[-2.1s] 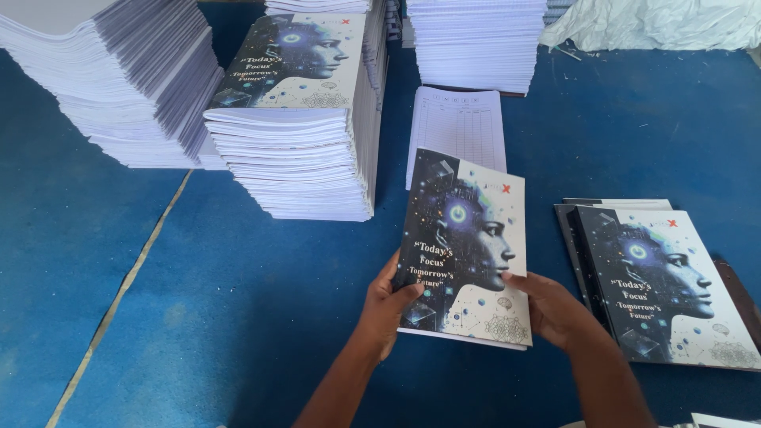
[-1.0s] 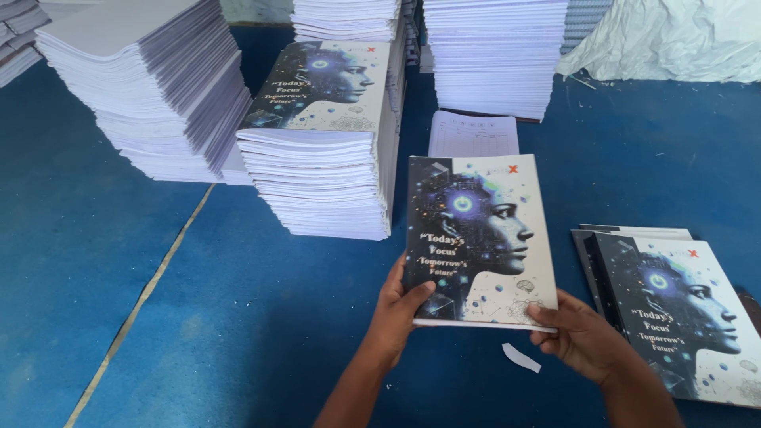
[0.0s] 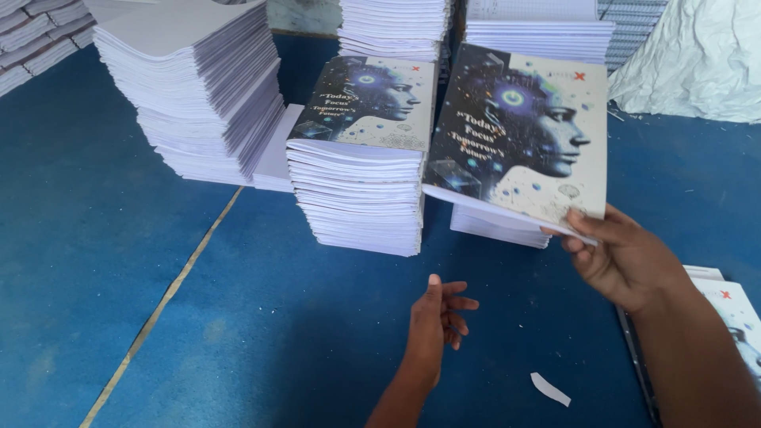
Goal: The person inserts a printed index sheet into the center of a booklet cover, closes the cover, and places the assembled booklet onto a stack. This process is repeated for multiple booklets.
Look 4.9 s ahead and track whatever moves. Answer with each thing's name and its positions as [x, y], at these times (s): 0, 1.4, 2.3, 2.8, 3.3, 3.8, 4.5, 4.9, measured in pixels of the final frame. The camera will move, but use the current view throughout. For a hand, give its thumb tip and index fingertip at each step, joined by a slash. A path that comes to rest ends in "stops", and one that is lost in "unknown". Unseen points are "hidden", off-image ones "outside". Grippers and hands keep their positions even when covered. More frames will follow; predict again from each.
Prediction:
assembled booklet with printed face cover: [520, 137] [359, 68] [356, 88] [349, 81] stops
left hand: [433, 275]/[465, 291] [449, 277]/[460, 277] [451, 278]/[453, 273] [450, 281]/[453, 277] [437, 288]/[452, 289] [437, 301]/[449, 311] [438, 311]/[442, 309] [432, 316]/[438, 313]
right hand: [577, 209]/[563, 210] [421, 111]/[417, 109] [405, 133]/[420, 138] [403, 121]/[433, 135] [475, 209]/[476, 214] [492, 277]/[489, 300] [493, 318]/[492, 342] [490, 320]/[489, 333]

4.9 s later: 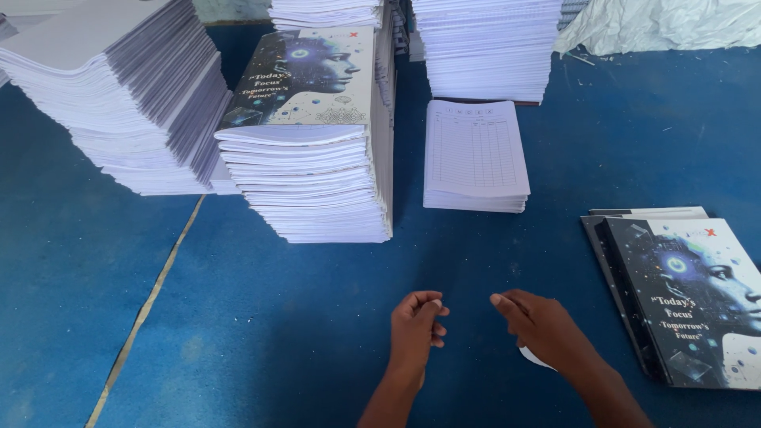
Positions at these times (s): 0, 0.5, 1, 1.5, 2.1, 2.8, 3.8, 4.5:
folded booklet cover with printed face: [692, 301] [692, 301] [692, 301] [692, 301] [665, 295] [584, 292] [536, 298] [523, 298]
left hand: [435, 303]/[442, 298] [424, 303]/[438, 300] [420, 302]/[436, 299] [420, 303]/[435, 300] [424, 305]/[437, 302] [441, 305]/[449, 307] [475, 338]/[483, 332] [470, 344]/[469, 332]
right hand: [496, 298]/[497, 309] [552, 291]/[565, 284] [597, 303]/[641, 303] [611, 318]/[663, 309] [604, 301]/[617, 306] [516, 305]/[529, 306] [472, 311]/[479, 306] [545, 313]/[569, 313]

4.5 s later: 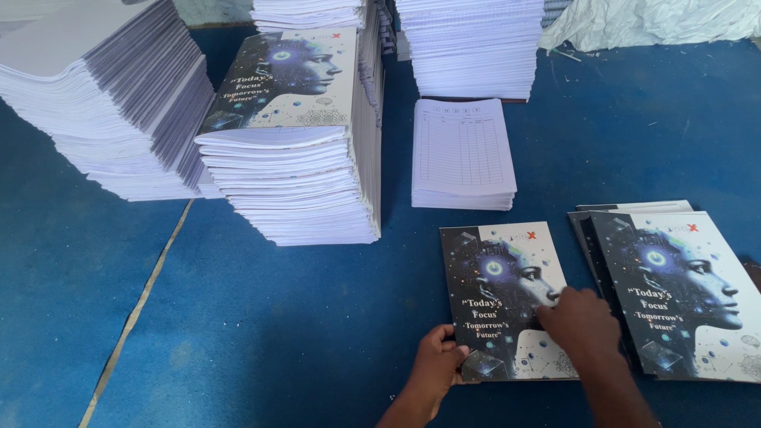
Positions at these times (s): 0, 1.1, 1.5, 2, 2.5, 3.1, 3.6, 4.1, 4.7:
folded booklet cover with printed face: [510, 300] [520, 289] [516, 283] [504, 290] [506, 296] [482, 297] [474, 300] [472, 309] [466, 312]
left hand: [464, 345]/[463, 333] [460, 336]/[449, 318] [468, 328]/[459, 313] [459, 307]/[462, 308] [425, 280]/[439, 299] [376, 262]/[401, 271] [385, 265]/[391, 265] [382, 288]/[390, 278] [357, 308]/[352, 302]
right hand: [537, 312]/[561, 312] [564, 283]/[578, 271] [553, 271]/[557, 263] [526, 257]/[507, 274] [467, 298]/[462, 285] [455, 300]/[448, 293] [456, 305]/[470, 291] [462, 311]/[482, 292] [458, 325]/[480, 292]

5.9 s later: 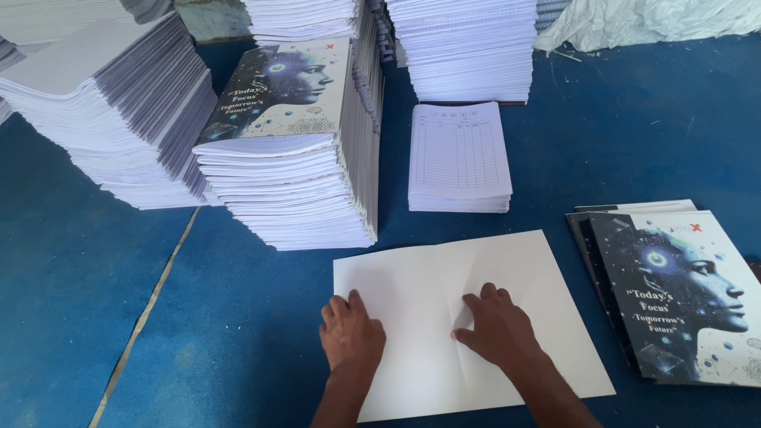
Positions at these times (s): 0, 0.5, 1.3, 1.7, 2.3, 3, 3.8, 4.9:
bundle of pages with printed index sheet: [459, 147] [459, 147] [462, 147] [466, 147] [466, 155] [468, 168] [482, 204] [511, 289]
left hand: [366, 323]/[350, 297] [420, 235]/[421, 237] [422, 186]/[414, 194] [426, 181]/[415, 180] [441, 194]/[433, 192] [437, 213]/[432, 209] [441, 270]/[443, 265] [460, 349]/[457, 341]
right hand: [456, 338]/[469, 300] [456, 340]/[472, 304] [454, 344]/[474, 307] [452, 345]/[473, 311] [450, 347]/[470, 312] [455, 318]/[474, 298] [510, 287]/[516, 280] [531, 282]/[535, 284]

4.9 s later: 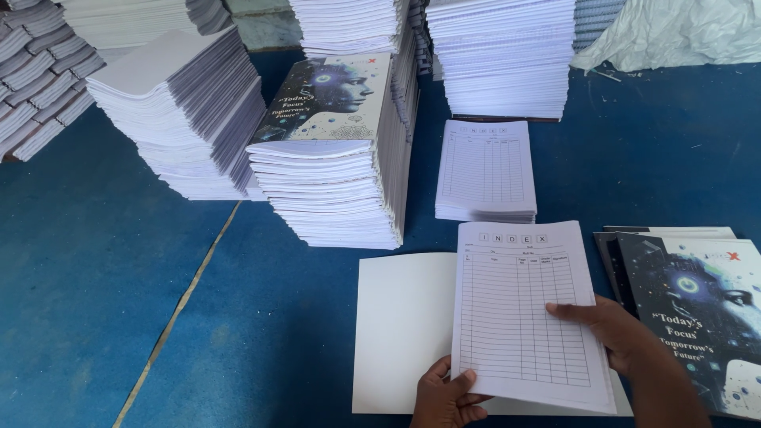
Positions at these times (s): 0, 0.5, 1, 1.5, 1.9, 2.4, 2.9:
folded booklet cover with printed face: [440, 333] [440, 333] [440, 333] [466, 326] [463, 323] [461, 318] [462, 313]
bundle of pages with printed index sheet: [528, 311] [543, 309] [550, 313] [553, 312] [547, 314] stops
left hand: [470, 368]/[468, 360] [484, 365]/[478, 364] [397, 339]/[365, 323] [388, 334]/[351, 318] [370, 316]/[361, 306] [377, 310]/[366, 298] [408, 296]/[400, 283]
right hand: [550, 307]/[555, 309] [563, 308]/[570, 303] [565, 310]/[574, 305] [567, 312]/[577, 307] [563, 311]/[570, 308] [556, 311]/[563, 308] [558, 313]/[561, 309]

